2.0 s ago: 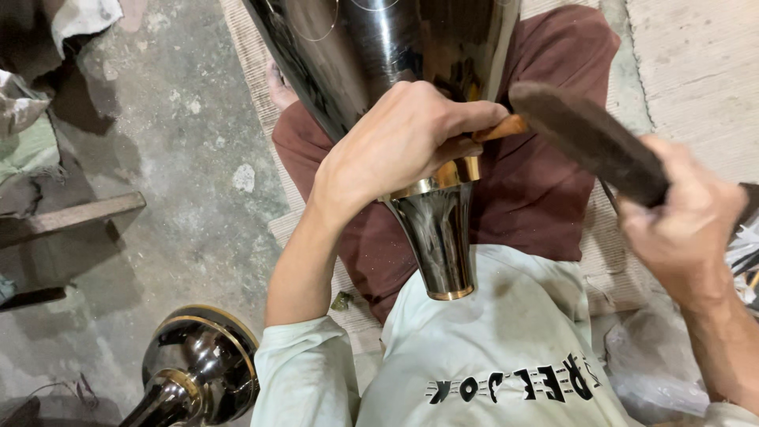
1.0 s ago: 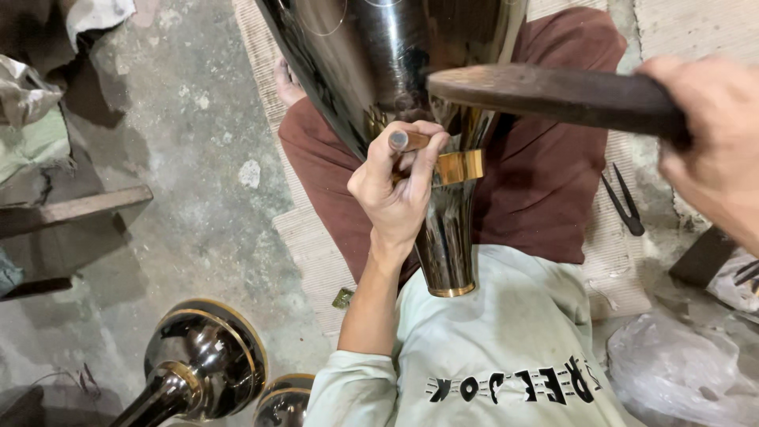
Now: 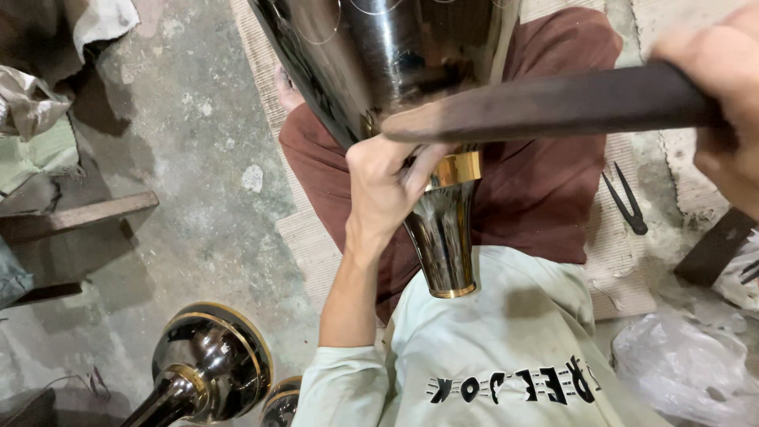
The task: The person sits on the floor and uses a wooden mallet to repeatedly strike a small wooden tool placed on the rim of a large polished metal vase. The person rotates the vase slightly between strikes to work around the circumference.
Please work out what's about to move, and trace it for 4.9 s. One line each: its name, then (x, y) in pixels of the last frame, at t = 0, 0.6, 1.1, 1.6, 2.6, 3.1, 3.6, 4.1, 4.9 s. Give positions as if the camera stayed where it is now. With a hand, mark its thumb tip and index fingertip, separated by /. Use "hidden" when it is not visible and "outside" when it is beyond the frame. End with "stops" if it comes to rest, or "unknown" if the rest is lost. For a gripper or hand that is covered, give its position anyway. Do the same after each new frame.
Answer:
large polished metal vase: (403, 69) (403, 69) (403, 69) (403, 69) (350, 41) (375, 67) (383, 67) (364, 86) (364, 86)
flat wooden mallet: (555, 107) (697, 87) (653, 135) (614, 140) (524, 231) (524, 231) (524, 231) (528, 217) (558, 140)
small orange-handled chisel: hidden (485, 112) (509, 129) (439, 91) outside (254, 80) (269, 111) (360, 112) (469, 130)
left hand: (445, 141)/(434, 128) (475, 136)/(484, 97) (481, 140)/(514, 110) (446, 108)/(452, 72) outside (257, 63)/(221, 26) (274, 95)/(280, 90) (394, 136)/(380, 117) (449, 159)/(480, 97)
right hand: (712, 122)/(662, 73) (638, 170)/(665, 122) (612, 187)/(635, 166) (572, 209)/(593, 194) (435, 243)/(398, 235) (430, 285)/(429, 253) (461, 274)/(442, 230) (509, 239)/(531, 195) (558, 212)/(582, 174)

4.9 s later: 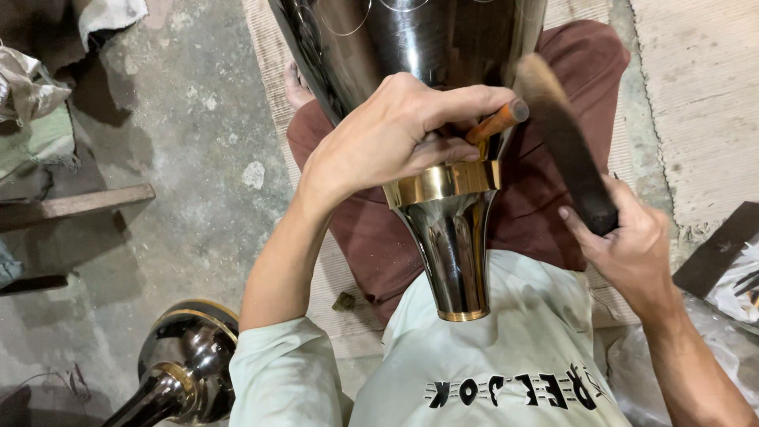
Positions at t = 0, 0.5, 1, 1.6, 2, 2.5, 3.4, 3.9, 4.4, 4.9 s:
flat wooden mallet: (569, 145) (637, 183) (629, 131) (643, 81) (558, 63) (534, 83) (598, 150) (605, 175) (621, 177) (685, 178)
small orange-handled chisel: (497, 122) (511, 152) (480, 128) (398, 132) (392, 139) (420, 141) (505, 133) (519, 120) (544, 118) (544, 140)
left hand: (473, 151)/(511, 88) (487, 174)/(525, 137) (466, 153)/(487, 103) (426, 133)/(405, 101) (422, 140)/(391, 121) (438, 138)/(418, 109) (489, 161)/(506, 116) (495, 147)/(521, 100) (518, 145)/(564, 95) (503, 154)/(555, 125)
right hand: (568, 214)/(594, 177) (615, 210)/(648, 192) (667, 200)/(688, 181) (689, 151)/(689, 135) (678, 102)/(665, 70) (665, 89)/(660, 53) (652, 201)/(674, 180) (604, 226)/(635, 203) (585, 224)/(613, 213) (608, 227)/(634, 220)

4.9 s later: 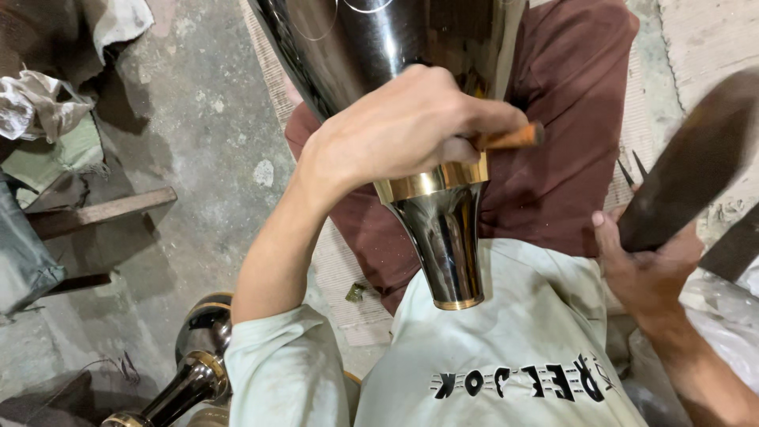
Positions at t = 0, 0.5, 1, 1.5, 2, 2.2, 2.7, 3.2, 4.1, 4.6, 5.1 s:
flat wooden mallet: (694, 160) (617, 126) (621, 103) (576, 46) (505, 98) (531, 90) (654, 117) (564, 153) (665, 132) (685, 110) (708, 97)
small orange-handled chisel: (512, 138) (478, 126) (417, 124) (387, 145) (416, 136) (427, 133) (488, 117) (507, 148) (537, 133) (526, 117) (492, 106)
left hand: (472, 154)/(522, 122) (464, 149)/(484, 94) (431, 134)/(417, 91) (424, 142)/(378, 122) (430, 141)/(412, 142) (449, 138)/(426, 132) (481, 149)/(486, 109) (486, 170)/(502, 142) (503, 152)/(553, 115) (495, 139)/(526, 100) (482, 136)/(487, 92)
right hand: (606, 218)/(636, 209) (663, 180)/(679, 174) (676, 160)/(681, 130) (666, 112)/(655, 63) (658, 101)/(639, 47) (672, 104)/(649, 52) (629, 159)/(667, 117) (593, 201)/(619, 182) (589, 184)/(621, 169) (608, 183)/(638, 157) (639, 156)/(647, 137)

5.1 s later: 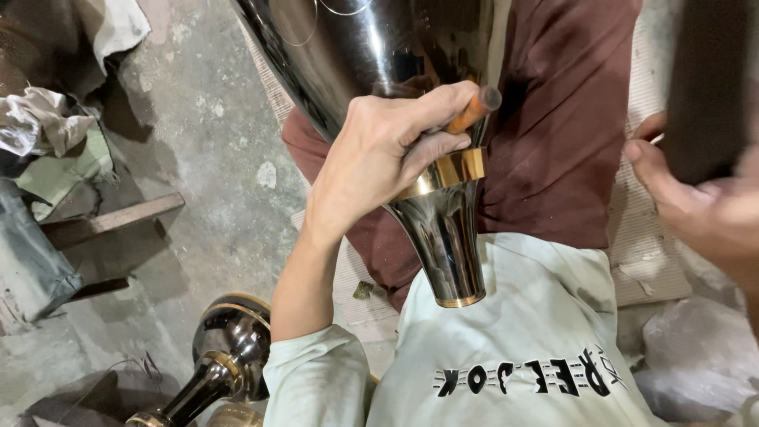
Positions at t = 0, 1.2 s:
flat wooden mallet: (709, 85) (444, 88)
small orange-handled chisel: (473, 111) (408, 146)
left hand: (465, 142)/(466, 97) (436, 138)/(415, 131)
right hand: (637, 150)/(646, 129) (654, 60)/(602, 11)

